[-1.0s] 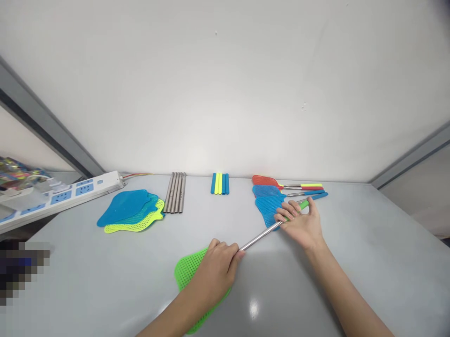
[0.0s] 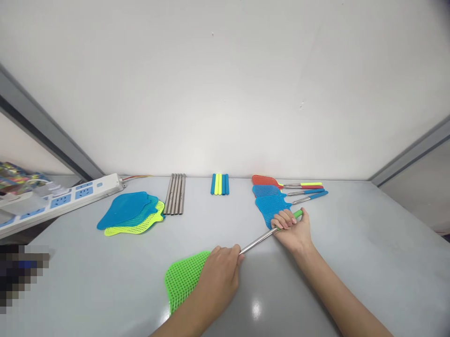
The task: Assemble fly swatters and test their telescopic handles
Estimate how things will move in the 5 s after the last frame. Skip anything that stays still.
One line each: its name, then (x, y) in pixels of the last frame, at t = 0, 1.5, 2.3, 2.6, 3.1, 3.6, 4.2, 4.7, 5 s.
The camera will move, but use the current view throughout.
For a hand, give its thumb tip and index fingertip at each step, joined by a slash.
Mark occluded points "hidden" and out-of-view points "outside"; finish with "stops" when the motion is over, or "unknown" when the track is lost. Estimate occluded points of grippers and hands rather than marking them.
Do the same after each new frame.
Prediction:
green fly swatter with telescopic handle: (243, 252) (239, 251) (242, 257) (243, 257) (251, 250) (249, 245) (237, 228) (231, 229) (228, 229)
left hand: (241, 255)/(239, 267) (237, 254)/(236, 262) (238, 259)/(239, 268) (238, 259)/(239, 269) (249, 255)/(255, 251) (251, 258)/(258, 244) (269, 279)/(278, 278) (221, 234)/(226, 220) (217, 231)/(230, 225)
right hand: (299, 206)/(296, 222) (303, 216)/(293, 231) (300, 222)/(288, 240) (298, 224)/(286, 242) (297, 210)/(291, 228) (307, 204)/(302, 220) (302, 211)/(299, 221) (296, 215)/(295, 223) (296, 213)/(295, 221)

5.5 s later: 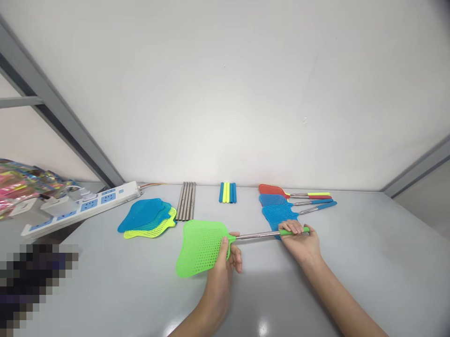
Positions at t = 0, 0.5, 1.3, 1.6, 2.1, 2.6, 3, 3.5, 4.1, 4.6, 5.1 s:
green fly swatter with telescopic handle: (235, 239) (234, 239) (234, 238) (234, 238) (226, 234) (226, 235) (227, 236) (225, 238) (224, 237) (227, 238) (231, 233)
left hand: (229, 238)/(238, 237) (227, 238)/(237, 238) (229, 239)/(238, 236) (227, 238)/(237, 236) (231, 238)/(231, 234) (232, 240)/(231, 234) (233, 240)/(231, 233) (221, 236)/(233, 235) (224, 239)/(232, 236) (229, 241)/(234, 234) (232, 240)/(229, 229)
right hand: (304, 226)/(303, 232) (303, 226)/(303, 232) (303, 225)/(304, 233) (302, 226)/(302, 233) (297, 221)/(300, 229) (294, 222)/(299, 227) (293, 224)/(297, 228) (293, 225)/(298, 228) (293, 225)/(299, 229) (294, 225)/(300, 228) (300, 222)/(306, 226)

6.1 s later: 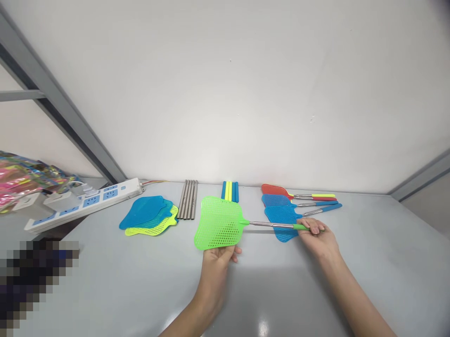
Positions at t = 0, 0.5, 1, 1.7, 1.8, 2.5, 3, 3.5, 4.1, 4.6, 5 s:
green fly swatter with telescopic handle: (248, 223) (257, 220) (257, 222) (255, 232) (255, 233) (256, 239) (255, 238) (249, 241) (250, 241) (250, 240) (254, 240)
left hand: (237, 243)/(236, 242) (245, 245)/(242, 240) (209, 226)/(213, 215) (223, 226)/(225, 222) (217, 224)/(223, 216) (231, 230)/(231, 220) (231, 230)/(228, 223) (229, 232)/(226, 226) (231, 232)/(227, 225) stops
right hand: (314, 223)/(323, 230) (322, 224)/(329, 229) (327, 222)/(333, 230) (323, 221)/(329, 229) (322, 221)/(329, 229) (324, 221)/(330, 230) (321, 221)/(327, 230) (319, 220)/(324, 232) (318, 222)/(322, 233) (312, 224)/(316, 236) (309, 225)/(312, 237)

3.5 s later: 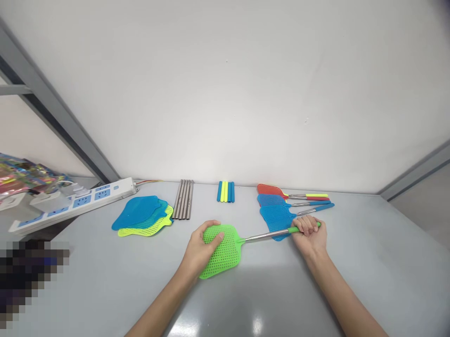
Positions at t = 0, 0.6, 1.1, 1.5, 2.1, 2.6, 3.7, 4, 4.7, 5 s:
left hand: (224, 233)/(222, 226) (226, 233)/(223, 226) (227, 232)/(224, 226) (228, 232)/(226, 227) (227, 231)/(223, 219) (223, 230)/(217, 216) (222, 229)/(217, 219) (223, 230)/(217, 219) stops
right hand: (313, 220)/(317, 231) (312, 221)/(315, 232) (306, 224)/(309, 235) (303, 225)/(306, 237) (305, 214)/(306, 224) (296, 214)/(302, 223) (297, 216)/(300, 227) stops

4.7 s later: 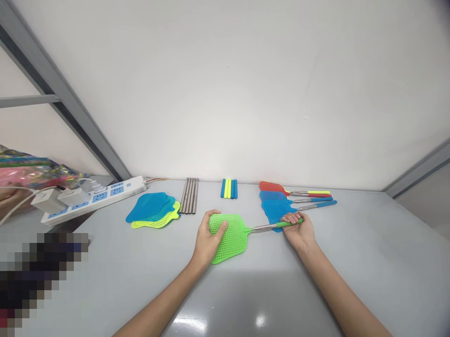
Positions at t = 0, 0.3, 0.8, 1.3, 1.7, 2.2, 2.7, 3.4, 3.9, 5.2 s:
green fly swatter with telescopic handle: (250, 230) (251, 231) (249, 229) (254, 224) (286, 209) (314, 213) (306, 212) (300, 212) stops
telescopic metal rod: (196, 196) (196, 196) (196, 196) (196, 196) (196, 196) (195, 197) (199, 198) (202, 198) (203, 200) (233, 230)
left hand: (226, 223)/(222, 214) (226, 224)/(222, 216) (225, 224)/(220, 215) (227, 226)/(223, 215) (223, 223)/(224, 213) (214, 223)/(213, 214) (214, 222)/(214, 215) (215, 223)/(214, 213) (218, 226)/(218, 218) (231, 233)/(239, 234)
right hand: (296, 212)/(301, 220) (296, 213)/(302, 221) (288, 209)/(288, 213) (263, 220)/(259, 222) (291, 205)/(290, 206) (313, 207)/(318, 210) (306, 208)/(309, 209) (311, 205)/(313, 208) (316, 207)/(318, 209) (249, 233)/(242, 230)

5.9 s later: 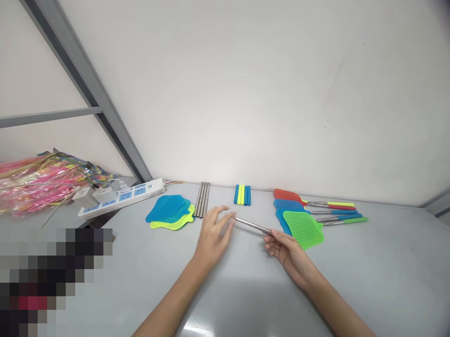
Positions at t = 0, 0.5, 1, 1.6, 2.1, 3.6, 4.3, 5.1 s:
telescopic metal rod: (259, 227) (260, 223) (262, 222) (269, 216) (282, 218) (286, 220) (286, 220) (289, 222)
blue swatter head: (166, 208) (172, 206) (183, 209) (210, 204) (234, 231) stops
left hand: (231, 223)/(237, 215) (194, 211)/(187, 204) (202, 213)/(195, 202) (217, 217)/(224, 203) (245, 240)/(256, 224) (247, 242)/(259, 227) (245, 242)/(259, 228) (252, 245)/(262, 232)
right hand: (275, 232)/(268, 235) (279, 229)/(274, 232) (281, 228)/(277, 231) (289, 224)/(284, 225) (306, 216)/(301, 219) (306, 215)/(299, 217) (302, 216)/(295, 216) (290, 221)/(282, 220)

